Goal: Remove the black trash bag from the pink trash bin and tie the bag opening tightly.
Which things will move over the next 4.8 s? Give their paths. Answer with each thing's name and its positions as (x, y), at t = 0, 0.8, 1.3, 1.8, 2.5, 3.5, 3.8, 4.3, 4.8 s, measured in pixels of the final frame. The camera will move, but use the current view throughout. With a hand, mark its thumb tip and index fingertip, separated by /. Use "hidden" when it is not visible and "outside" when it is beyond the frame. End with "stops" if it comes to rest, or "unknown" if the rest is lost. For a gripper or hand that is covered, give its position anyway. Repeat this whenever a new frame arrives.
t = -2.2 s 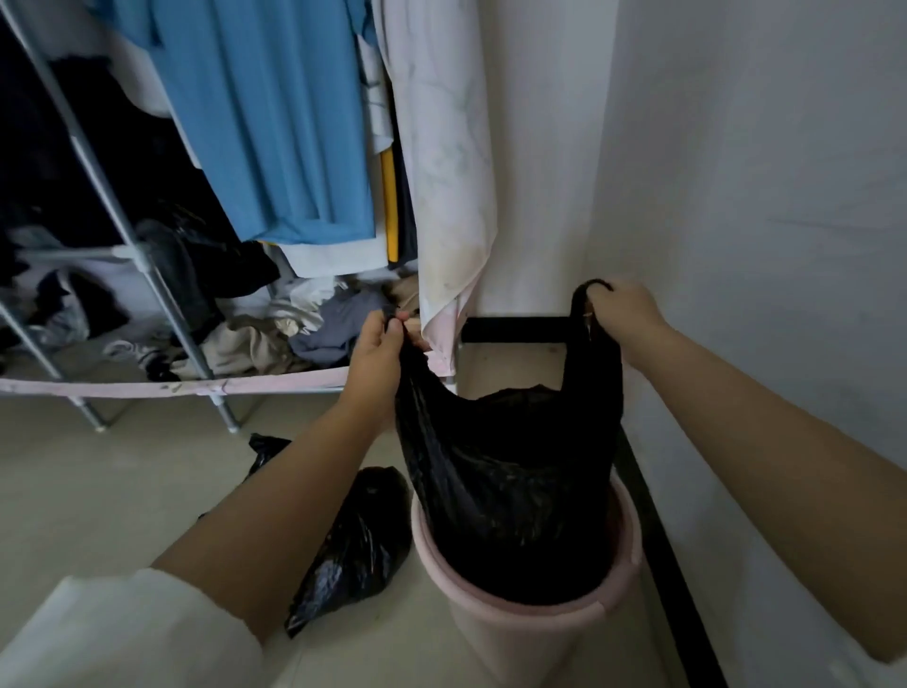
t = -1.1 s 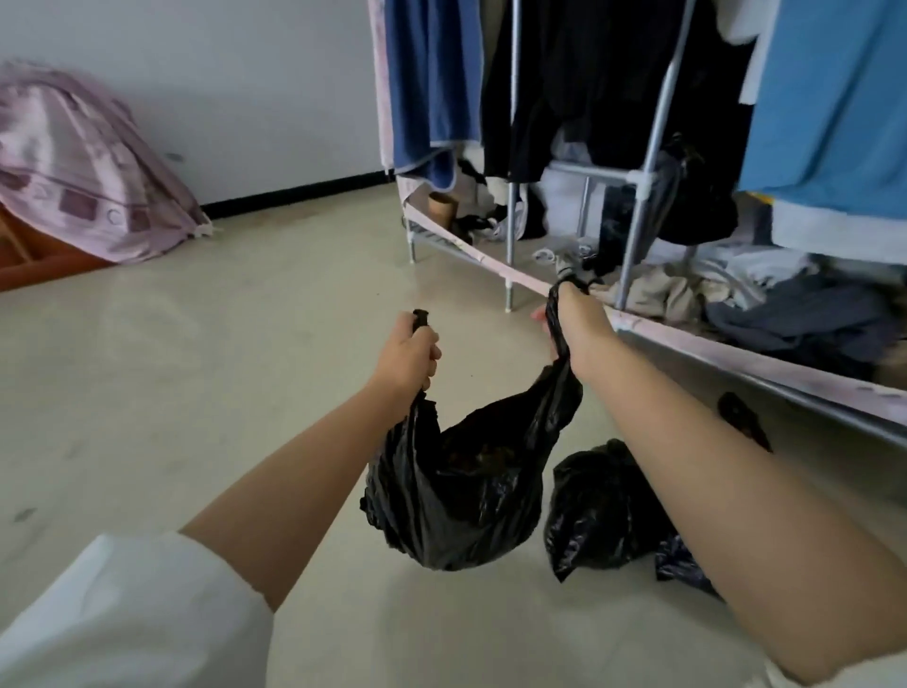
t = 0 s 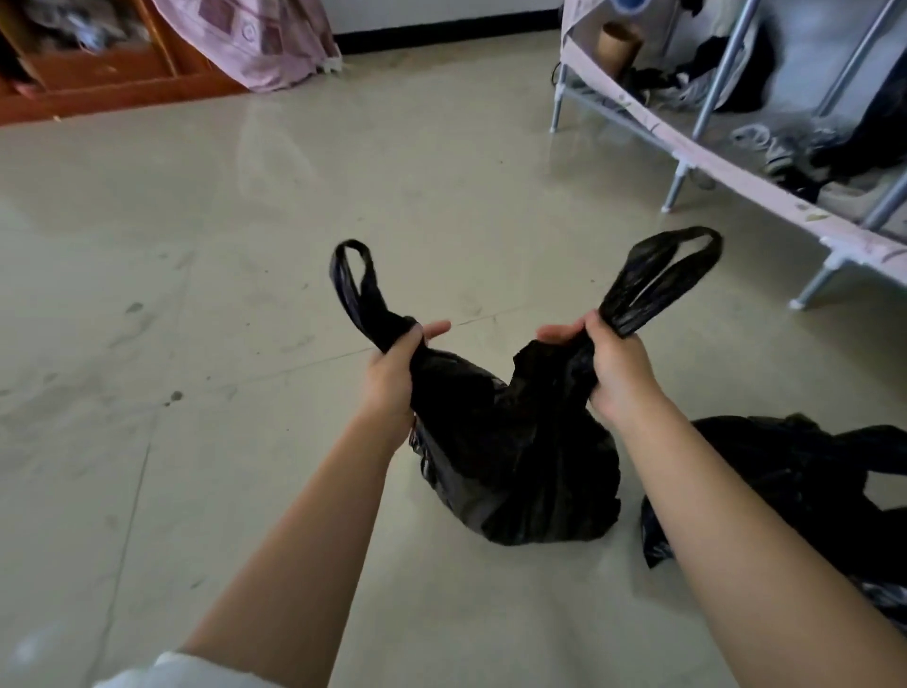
black trash bag: (517, 454) (546, 460) (561, 468) (559, 506) (551, 499) (557, 511) (554, 509) (562, 497) (567, 501)
left hand: (419, 323)/(451, 335) (449, 325)/(460, 340) (454, 364)/(470, 378) (545, 388)/(537, 420) (510, 418)/(513, 426) (502, 366)/(537, 384) (550, 421)/(537, 449) (524, 405)/(534, 400) (522, 419)/(541, 413)
right hand: (582, 313)/(565, 332) (676, 354)/(670, 356) (659, 374)/(659, 376) (585, 399)/(598, 410) (595, 387)/(589, 414) (555, 457)/(541, 463) (597, 449)/(584, 444) (592, 420)/(598, 419) (570, 422)/(582, 455)

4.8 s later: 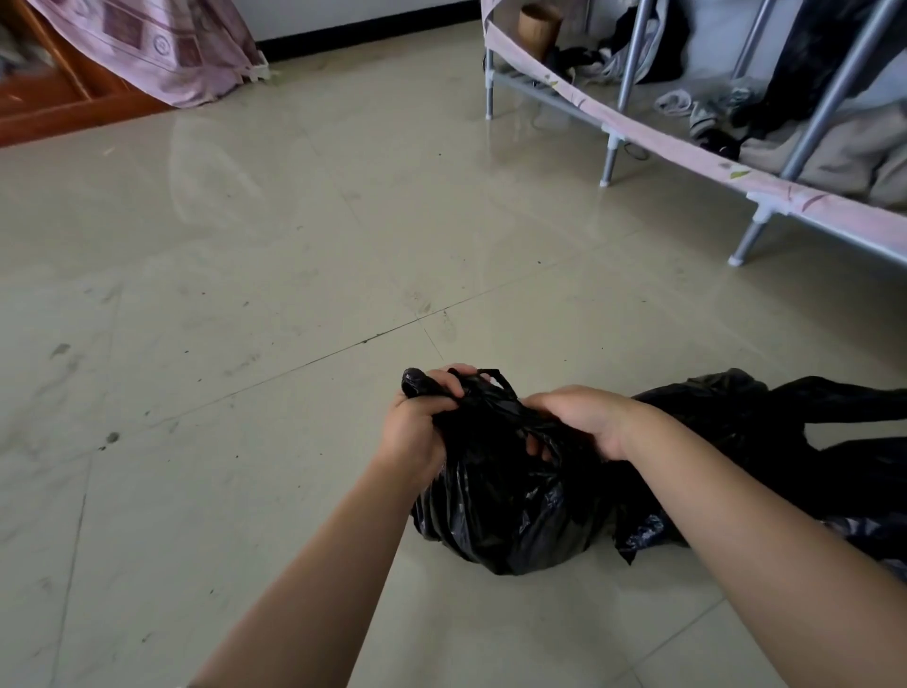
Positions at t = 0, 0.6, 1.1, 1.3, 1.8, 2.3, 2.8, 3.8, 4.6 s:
black trash bag: (507, 489) (516, 460) (496, 495) (494, 484) (516, 486) (487, 518) (492, 518) (510, 517) (510, 524)
left hand: (457, 410)/(463, 402) (402, 360)/(417, 379) (340, 417)/(349, 438) (369, 404)/(366, 410) (421, 402)/(446, 407) (520, 462)/(481, 394) (482, 427)/(459, 442) (470, 413)/(491, 433) (493, 413)/(498, 426)
right hand: (507, 406)/(519, 439) (605, 327)/(611, 327) (605, 389)/(597, 396) (565, 435)/(547, 391) (592, 429)/(584, 443) (567, 379)/(569, 392) (581, 368)/(573, 356) (554, 412)/(583, 422) (505, 429)/(531, 461)

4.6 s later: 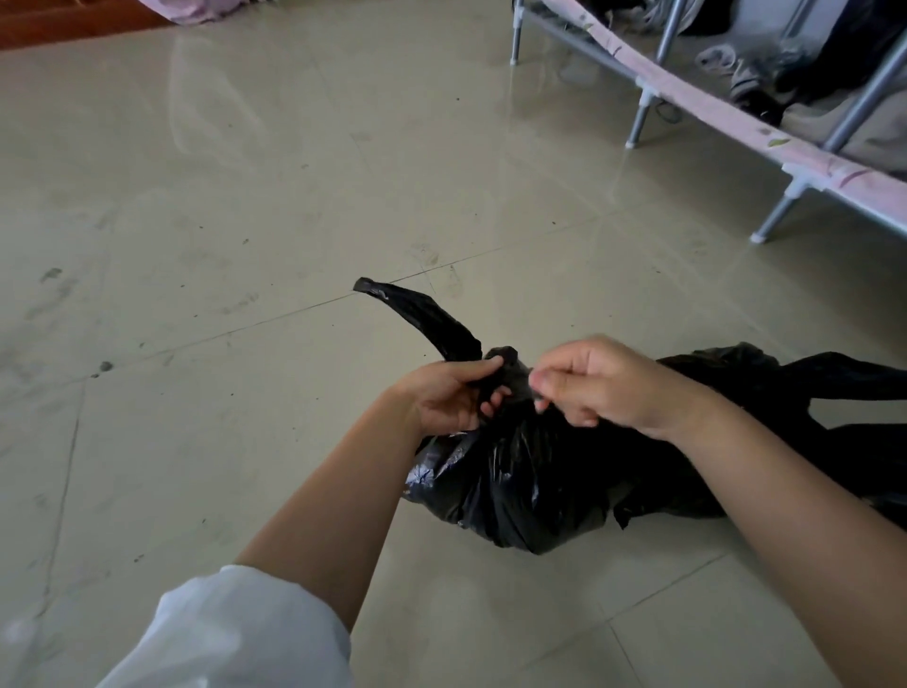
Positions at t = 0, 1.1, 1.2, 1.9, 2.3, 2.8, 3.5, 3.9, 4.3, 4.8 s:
black trash bag: (510, 475) (518, 527) (525, 517) (533, 517) (527, 516) (528, 528) (525, 509) (516, 514) (512, 504) (517, 518)
right hand: (515, 379)/(540, 412) (512, 430)/(515, 451) (522, 434)/(520, 451) (537, 460)/(553, 477) (519, 384)/(485, 379) (512, 450)/(483, 458) (521, 395)/(512, 402) (525, 405)/(518, 405) (545, 396)/(524, 405) (524, 454)/(502, 436)

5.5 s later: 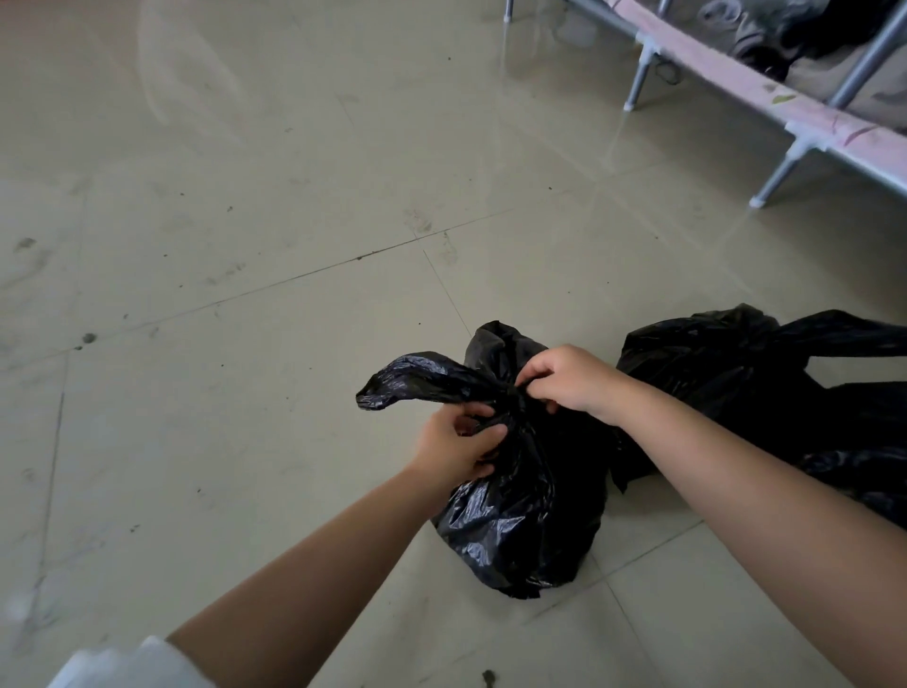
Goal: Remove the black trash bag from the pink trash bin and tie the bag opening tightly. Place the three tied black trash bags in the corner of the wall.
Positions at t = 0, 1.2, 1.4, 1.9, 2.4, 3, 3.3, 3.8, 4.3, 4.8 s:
black trash bag: (524, 475) (517, 473) (517, 472) (523, 463) (595, 479) (627, 441) (654, 443) (663, 441) outside hidden
black trash bag: (711, 380) (711, 380) (711, 380) (711, 380) (711, 380) (711, 380) (738, 392) (739, 401) (752, 154) outside
black trash bag: (853, 447) (853, 447) (853, 447) (853, 447) (853, 447) outside outside outside hidden hidden
left hand: (504, 426)/(498, 418) (453, 396)/(465, 412) (468, 380)/(477, 398) (489, 357)/(498, 366) (766, 287)/(743, 265) (749, 312)/(736, 307) (751, 246)/(778, 242) (783, 246)/(802, 236) outside unknown
right hand: (532, 388)/(509, 388) (578, 411)/(562, 415) (550, 404)/(557, 402) (613, 379)/(604, 368) outside outside outside outside outside unknown

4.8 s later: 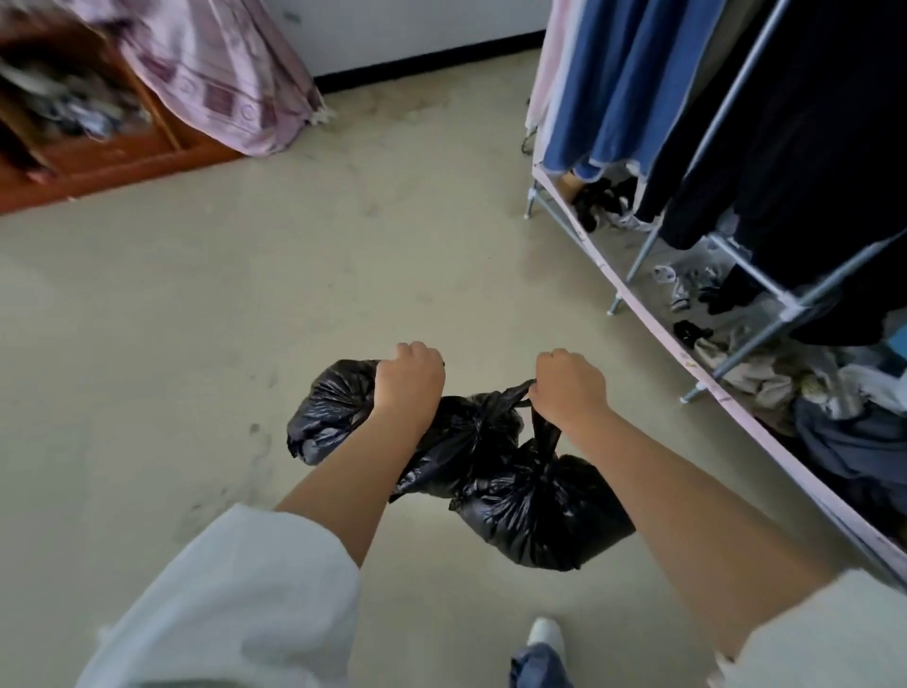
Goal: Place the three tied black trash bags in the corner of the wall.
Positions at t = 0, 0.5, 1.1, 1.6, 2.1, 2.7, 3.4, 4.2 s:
black trash bag: (337, 411) (304, 275) (293, 73) outside outside outside outside outside
black trash bag: (461, 443) (387, 334) (357, 114) (392, 59) (441, 4) outside outside (579, 22)
black trash bag: (546, 508) (437, 312) (384, 68) (416, 23) outside outside outside outside
left hand: (413, 375)/(419, 354) (282, 213)/(287, 206) (309, 28)/(316, 26) outside outside outside outside outside
right hand: (544, 376)/(544, 371) (394, 215)/(401, 220) (368, 29)/(376, 34) outside outside outside outside outside

